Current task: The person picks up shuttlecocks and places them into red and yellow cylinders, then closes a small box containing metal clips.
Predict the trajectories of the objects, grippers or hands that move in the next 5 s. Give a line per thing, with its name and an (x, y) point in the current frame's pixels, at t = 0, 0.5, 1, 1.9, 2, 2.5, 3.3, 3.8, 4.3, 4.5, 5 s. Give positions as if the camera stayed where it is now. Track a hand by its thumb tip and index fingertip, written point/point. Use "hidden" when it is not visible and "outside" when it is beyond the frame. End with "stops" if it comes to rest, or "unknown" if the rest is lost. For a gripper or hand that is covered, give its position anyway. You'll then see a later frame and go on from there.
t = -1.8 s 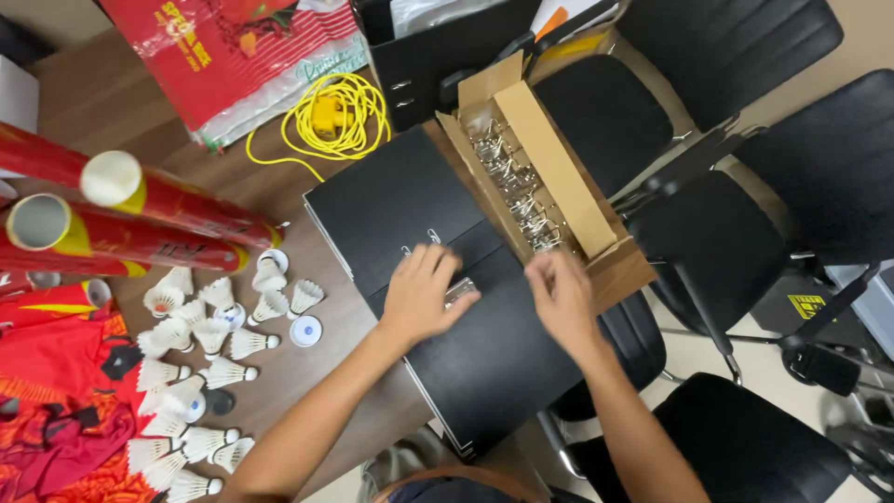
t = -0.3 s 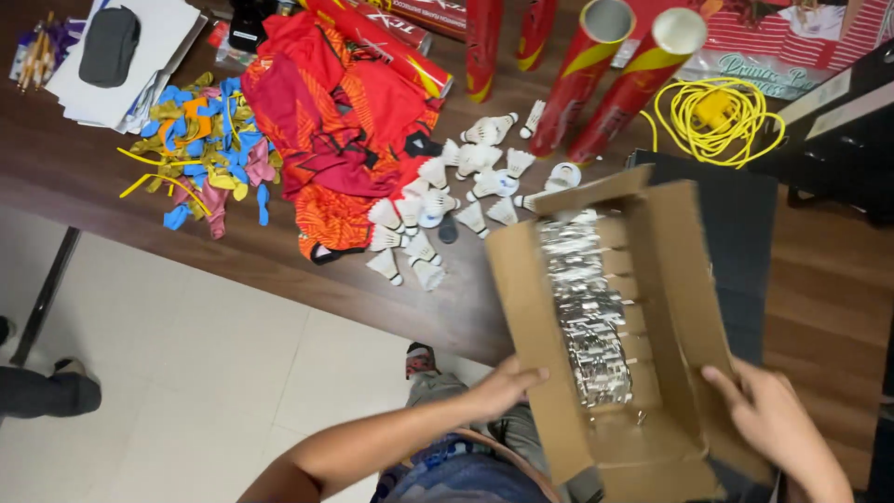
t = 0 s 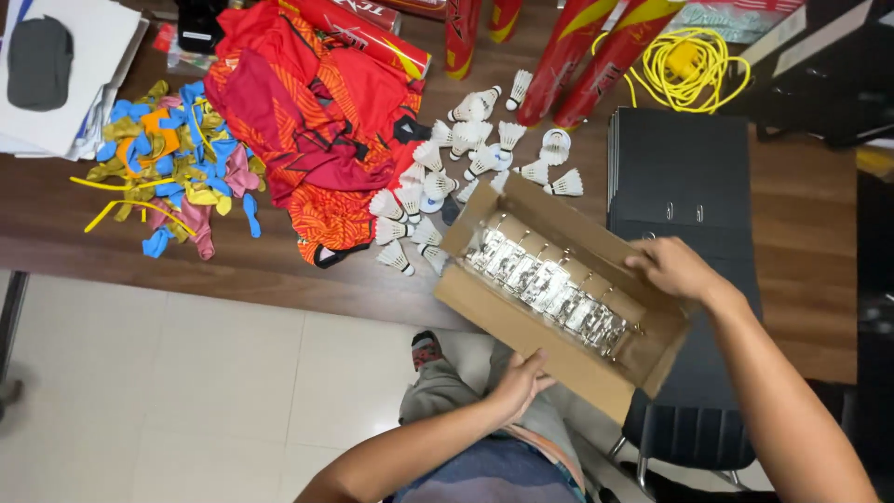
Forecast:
cardboard box of metal clips: (562, 291) (571, 286) (557, 284) (303, 324) (264, 347) (273, 301) (257, 226) (302, 237) (304, 242) (325, 236) (323, 209)
left hand: (542, 352)/(547, 342) (466, 277)/(462, 255) (465, 257)/(457, 240) (181, 336)/(179, 331) (145, 346)/(147, 344) (182, 298)/(181, 295) (200, 228)/(207, 202) (246, 190)/(246, 186) (239, 260)/(246, 247) (267, 281)/(270, 253) (283, 280)/(269, 244)
right hand: (631, 258)/(627, 253) (691, 324)/(753, 310) (612, 343)/(666, 322) (435, 327)/(461, 288) (392, 336)/(410, 307) (378, 294)/(384, 279) (343, 256)/(360, 234) (365, 282)/(410, 290) (334, 251)/(375, 233) (365, 235)/(379, 208) (368, 220)/(387, 198)

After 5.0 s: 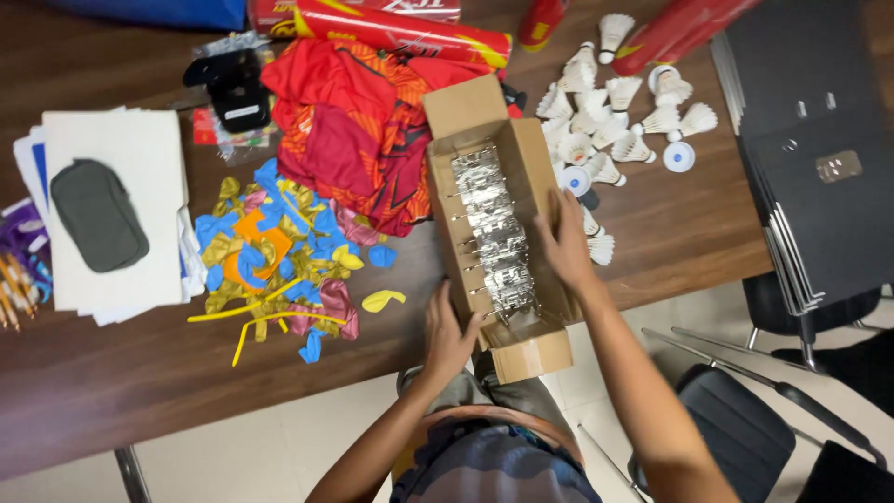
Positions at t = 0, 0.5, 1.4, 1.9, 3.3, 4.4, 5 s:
cardboard box of metal clips: (499, 231) (545, 242) (545, 242) (545, 242) (518, 243) (494, 240) (494, 240)
red and yellow shuttlecock tube: (691, 31) (691, 31) (691, 31) (751, 6) (616, 402) (640, 292) (660, 227)
white feather shuttlecock: hidden hidden (607, 259) (607, 259) (607, 259) (636, 233) (834, 208)
left hand: (481, 318)/(447, 286) (622, 347)/(631, 335) (746, 281)/(736, 275) (732, 264)/(728, 261) (666, 399)/(658, 388) (750, 308)/(759, 279) (773, 253)/(791, 204)
right hand: (546, 226)/(559, 196) (658, 355)/(663, 340) (818, 148)/(850, 109) outside (534, 278)/(525, 263) (670, 245)/(672, 240) outside

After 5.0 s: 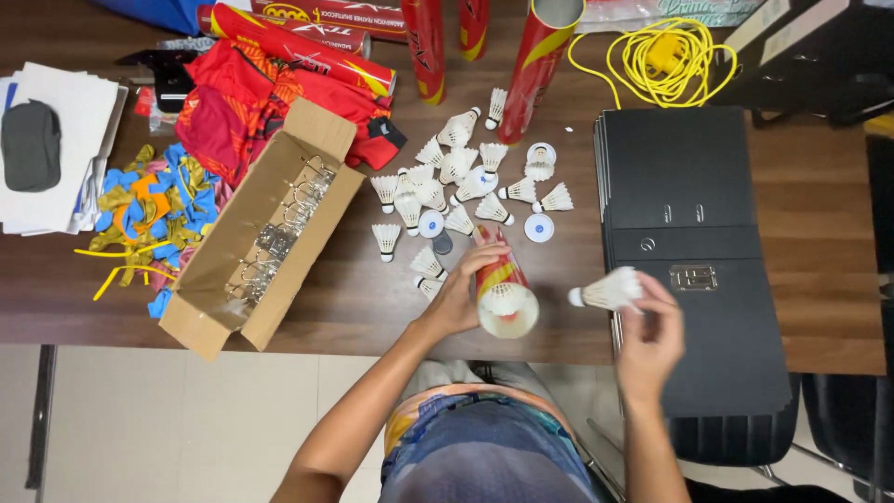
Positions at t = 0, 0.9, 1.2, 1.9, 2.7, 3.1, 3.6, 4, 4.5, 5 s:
red and yellow shuttlecock tube: (501, 279) (532, 275) (525, 266) (487, 260) (449, 225) (429, 228) (444, 225) (445, 234) (416, 227) (431, 236)
white feather shuttlecock: (609, 291) (573, 293) (581, 308) (492, 270) (559, 310) (528, 275) (509, 271) (484, 267) (424, 257) (424, 257)
white feather shuttlecock: hidden hidden hidden hidden hidden hidden hidden (514, 297) (603, 289) (514, 298)
left hand: (513, 311)/(498, 260) (534, 299)/(528, 250) (528, 298)/(539, 256) (497, 268)/(476, 230) (465, 249)/(446, 210) (449, 241)/(412, 207) (458, 258)/(478, 237) (452, 261)/(455, 227) (437, 236)/(393, 195) (446, 264)/(437, 225)
right hand: (626, 308)/(634, 306) (584, 346)/(580, 326) (589, 372)/(571, 331) (660, 392)/(632, 368) (603, 352)/(586, 340) (551, 288)/(546, 278) (508, 324)/(519, 321) (532, 333)/(518, 317) (621, 316)/(627, 306) (537, 306)/(538, 293)

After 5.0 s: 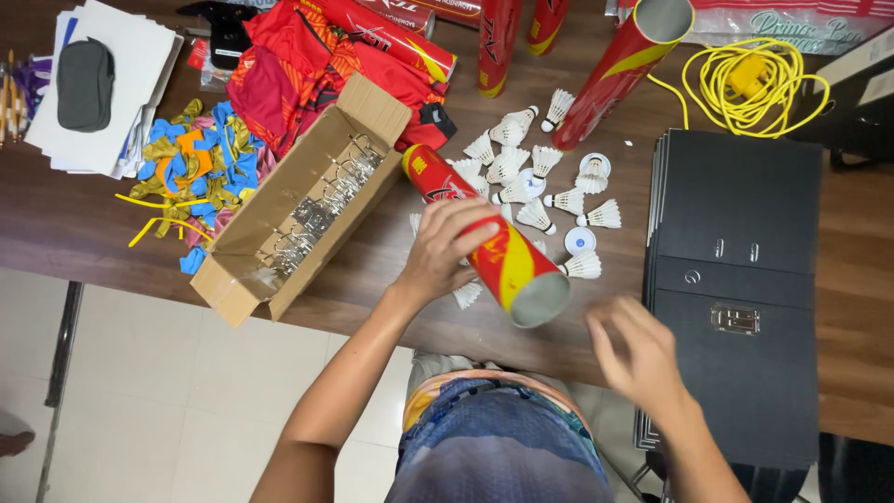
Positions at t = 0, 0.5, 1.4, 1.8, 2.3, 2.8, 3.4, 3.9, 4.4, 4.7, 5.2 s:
red and yellow shuttlecock tube: (485, 235) (498, 240) (505, 225) (478, 219) (467, 207) (473, 225) (477, 209) (487, 202) (488, 244) (456, 209) (539, 303)
white feather shuttlecock: (580, 265) (580, 265) (580, 265) (580, 265) (580, 265) (580, 265) (580, 265) (580, 265) (565, 295) (563, 301) (651, 289)
white feather shuttlecock: hidden hidden (583, 316) (616, 276) (586, 268) (587, 287) stops
left hand: (495, 265)/(497, 227) (512, 279)/(549, 277) (509, 246)/(534, 224) (493, 231)/(466, 179) (484, 237)/(498, 218) (503, 274)/(543, 283) (508, 283)/(548, 300) (494, 227)/(517, 190) (488, 230)/(498, 220) (467, 225)/(448, 179) (555, 339)/(553, 273)
right hand: (583, 324)/(585, 310) (532, 362)/(556, 355) (588, 353)/(586, 341) (630, 304)/(642, 298) (596, 296)/(594, 280) (526, 361)/(544, 352) (502, 356)/(506, 319) (578, 356)/(589, 338) (588, 318)/(589, 308) (572, 315)/(569, 305) (668, 318)/(685, 308)

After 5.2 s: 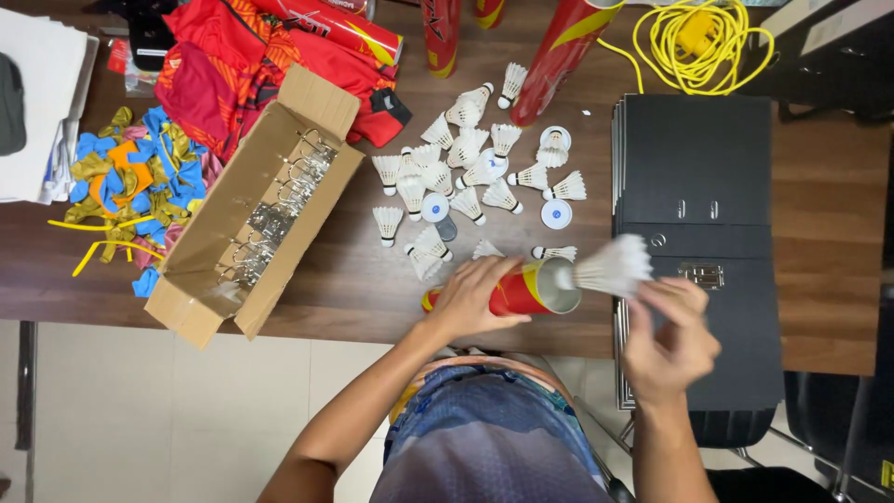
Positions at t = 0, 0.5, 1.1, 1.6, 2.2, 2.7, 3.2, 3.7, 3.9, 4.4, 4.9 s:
red and yellow shuttlecock tube: (506, 288) (493, 284) (533, 280) (540, 294) (530, 280) (547, 277) outside outside outside outside (477, 13)
red and yellow shuttlecock tube: (562, 59) (562, 59) (562, 59) (562, 59) (562, 59) (562, 59) (562, 59) (562, 59) (562, 59) (591, 50) (491, 331)
white feather shuttlecock: (608, 267) (497, 285) (557, 286) hidden hidden hidden hidden hidden hidden hidden hidden
white feather shuttlecock: (556, 254) (554, 255) (599, 260) (579, 286) (556, 280) (575, 293) (784, 15) outside outside outside hidden
left hand: (524, 321)/(515, 256) (502, 302)/(491, 253) (536, 300)/(528, 243) (553, 309)/(547, 254) (540, 305)/(527, 245) (525, 304)/(519, 245) (506, 260)/(504, 216) (473, 265)/(469, 231) (500, 202)/(490, 159) (592, 97)/(568, 28) (498, 326)/(479, 282)
right hand: (629, 291)/(644, 279) (561, 261)/(568, 240) (622, 312)/(606, 264) (550, 340)/(566, 305) (593, 350)/(574, 303) (522, 318)/(543, 275) (671, 64)/(725, 30) outside outside (567, 4)/outside (629, 92)/(645, 73)

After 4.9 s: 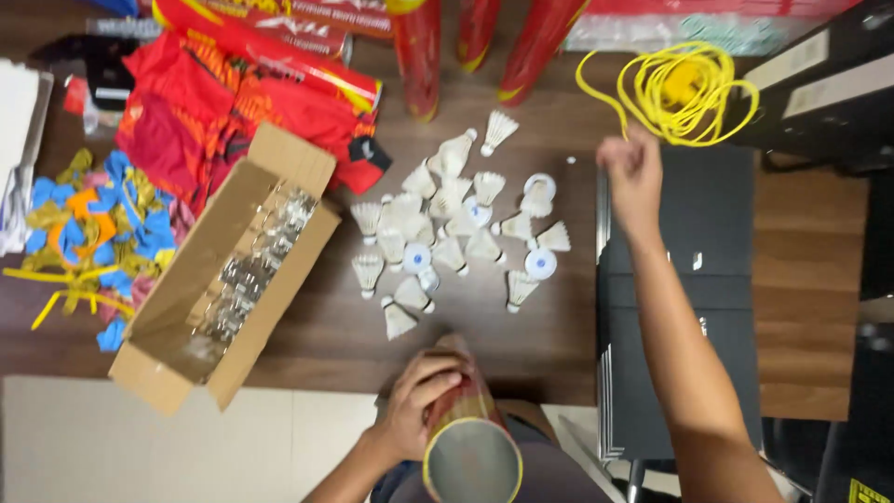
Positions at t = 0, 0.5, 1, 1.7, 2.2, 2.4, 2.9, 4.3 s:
red and yellow shuttlecock tube: (468, 426) (463, 345) (490, 325) (497, 388) (481, 368) (470, 400) (422, 436) outside
white feather shuttlecock: (520, 288) (504, 292) (519, 426) (497, 421) (529, 465) outside (413, 482) outside
left hand: (475, 411)/(455, 375) (480, 376)/(451, 315) (497, 347)/(491, 304) (489, 399)/(483, 350) (477, 398)/(495, 362) (470, 417)/(477, 393) (426, 457)/(397, 404) (2, 340)/(10, 333)
right hand: (604, 152)/(620, 134) (516, 291)/(522, 281) (570, 426)/(567, 421) outside/(597, 477) outside/(548, 474) (664, 467)/(630, 455) (485, 422)/(462, 418) outside

